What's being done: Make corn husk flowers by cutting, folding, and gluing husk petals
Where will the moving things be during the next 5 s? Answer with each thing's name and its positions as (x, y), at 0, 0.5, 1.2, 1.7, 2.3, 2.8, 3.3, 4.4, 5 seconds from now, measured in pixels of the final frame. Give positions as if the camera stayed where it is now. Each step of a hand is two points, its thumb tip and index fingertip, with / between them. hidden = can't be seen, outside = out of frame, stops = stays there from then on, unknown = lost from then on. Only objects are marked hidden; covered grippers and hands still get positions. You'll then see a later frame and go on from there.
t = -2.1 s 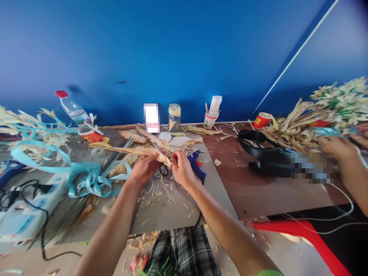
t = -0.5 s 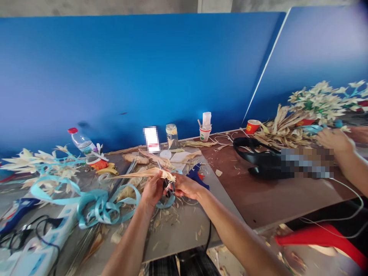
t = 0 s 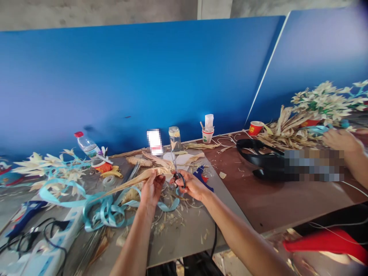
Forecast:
black-handled scissors: (176, 173) (181, 172) (185, 170) (174, 181) (171, 184) (173, 182) (173, 182) (174, 178) (187, 171)
left hand: (156, 170)/(155, 172) (161, 171)/(160, 172) (160, 171)/(161, 172) (147, 170)/(150, 171) (149, 171)/(154, 173) (159, 171)/(164, 177) (158, 171)/(162, 175) (162, 172)/(165, 176) (166, 173)/(168, 176)
right hand: (175, 183)/(173, 175) (174, 177)/(175, 168) (177, 174)/(180, 166) (169, 191)/(168, 181) (169, 192)/(169, 189) (169, 189)/(168, 185) (168, 188)/(170, 188) (168, 184)/(171, 186) (177, 174)/(179, 169)

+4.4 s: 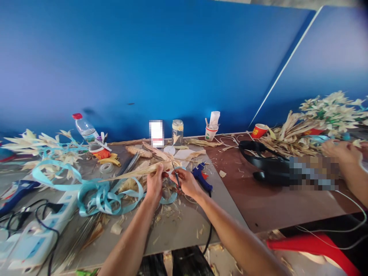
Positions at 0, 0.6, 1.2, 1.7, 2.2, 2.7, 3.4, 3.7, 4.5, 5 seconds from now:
dried corn husk: (148, 169) (151, 167) (167, 163) (178, 165) (181, 168) (182, 166) (179, 167) (174, 160) (167, 158) (171, 161)
black-handled scissors: (175, 172) (188, 165) (180, 169) (187, 165) (190, 164) (192, 164) (190, 163) (190, 163) (175, 176) (175, 175)
left hand: (163, 164)/(165, 168) (168, 166)/(168, 169) (170, 167)/(169, 170) (177, 173)/(174, 179) (179, 175)/(177, 175) (178, 175)/(177, 173) (175, 174)/(173, 169) (170, 171)/(169, 166) (163, 165)/(160, 164) (166, 166)/(164, 165)
right hand: (169, 176)/(171, 179) (179, 167)/(181, 163) (174, 176)/(176, 170) (178, 170)/(183, 162) (181, 166)/(185, 161) (184, 165)/(188, 164) (183, 166)/(186, 164) (181, 167)/(184, 163) (172, 184)/(171, 176) (172, 183)/(171, 176)

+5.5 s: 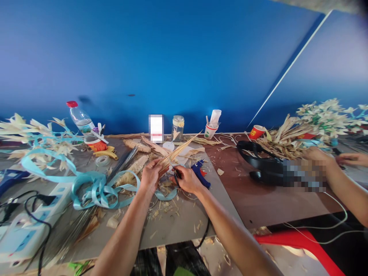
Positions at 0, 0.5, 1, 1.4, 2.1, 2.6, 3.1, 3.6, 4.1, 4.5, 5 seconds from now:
dried corn husk: (171, 157) (170, 157) (168, 159) (168, 162) (168, 162) (167, 167) (172, 169) (176, 168) (174, 167) (174, 166) (172, 168)
black-handled scissors: (174, 171) (174, 170) (176, 171) (175, 171) (174, 171) (183, 165) (187, 161) (191, 160) (190, 160) (190, 160) (185, 163)
left hand: (165, 163)/(163, 160) (164, 163)/(163, 160) (163, 163)/(163, 160) (166, 166)/(165, 162) (166, 166)/(166, 163) (169, 166)/(168, 163) (174, 167)/(172, 165) (174, 169)/(171, 168) (171, 165)/(168, 167) (172, 165)/(170, 167) (170, 163)/(169, 165)
right hand: (171, 178)/(171, 173) (171, 177)/(173, 176) (175, 177)/(176, 180) (172, 176)/(175, 178) (172, 177)/(174, 177) (174, 168)/(175, 165) (179, 165)/(181, 160) (182, 162)/(185, 159) (181, 164)/(183, 157) (181, 164)/(183, 158) (176, 169)/(178, 158)

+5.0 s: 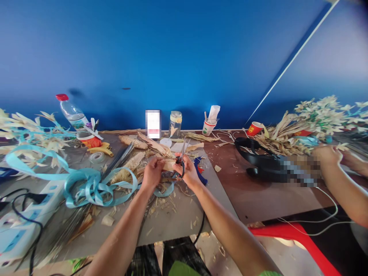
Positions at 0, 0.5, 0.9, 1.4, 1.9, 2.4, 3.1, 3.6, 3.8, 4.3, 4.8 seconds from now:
dried corn husk: (168, 165) (172, 164) (166, 163) (154, 160) (148, 158) (151, 160) stops
black-handled scissors: (182, 159) (186, 157) (181, 160) (172, 168) (166, 179) (166, 178) (166, 178) (165, 176) stops
left hand: (166, 160)/(165, 162) (171, 162)/(169, 163) (163, 157)/(161, 161) (148, 153)/(149, 158) (142, 153)/(144, 157) (145, 154)/(147, 159) stops
right hand: (172, 166)/(175, 155) (177, 162)/(180, 157) (173, 165)/(175, 160) (166, 177)/(167, 170) (162, 189)/(163, 184) (161, 187)/(162, 184) (160, 188)/(161, 184) (158, 186)/(161, 182) (158, 185)/(161, 182) (158, 185)/(161, 182) (159, 182)/(161, 181)

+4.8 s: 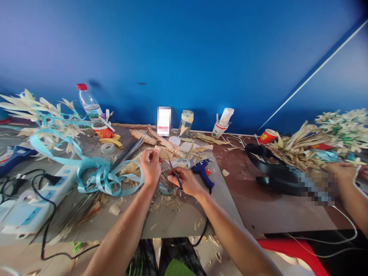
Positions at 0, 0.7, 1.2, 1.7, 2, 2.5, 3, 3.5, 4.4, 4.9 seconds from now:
right hand: (167, 178)/(169, 177) (167, 179)/(169, 178) (167, 180)/(169, 179) (167, 179)/(169, 180) (167, 178)/(169, 180) (166, 180)/(169, 180) (166, 178)/(168, 180) (166, 178)/(168, 180) (166, 183)/(169, 184) (166, 185)/(170, 186)

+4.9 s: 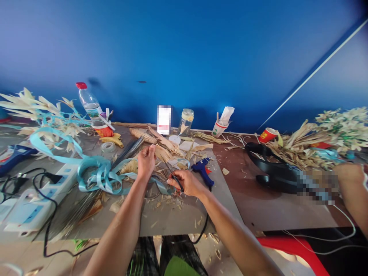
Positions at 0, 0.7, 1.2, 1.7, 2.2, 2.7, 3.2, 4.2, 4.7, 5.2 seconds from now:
left hand: (154, 145)/(154, 155) (155, 145)/(152, 151) (157, 145)/(154, 151) (158, 146)/(155, 152) (157, 146)/(156, 152) (159, 146)/(156, 153) (158, 146)/(160, 149) (162, 148)/(162, 149) stops

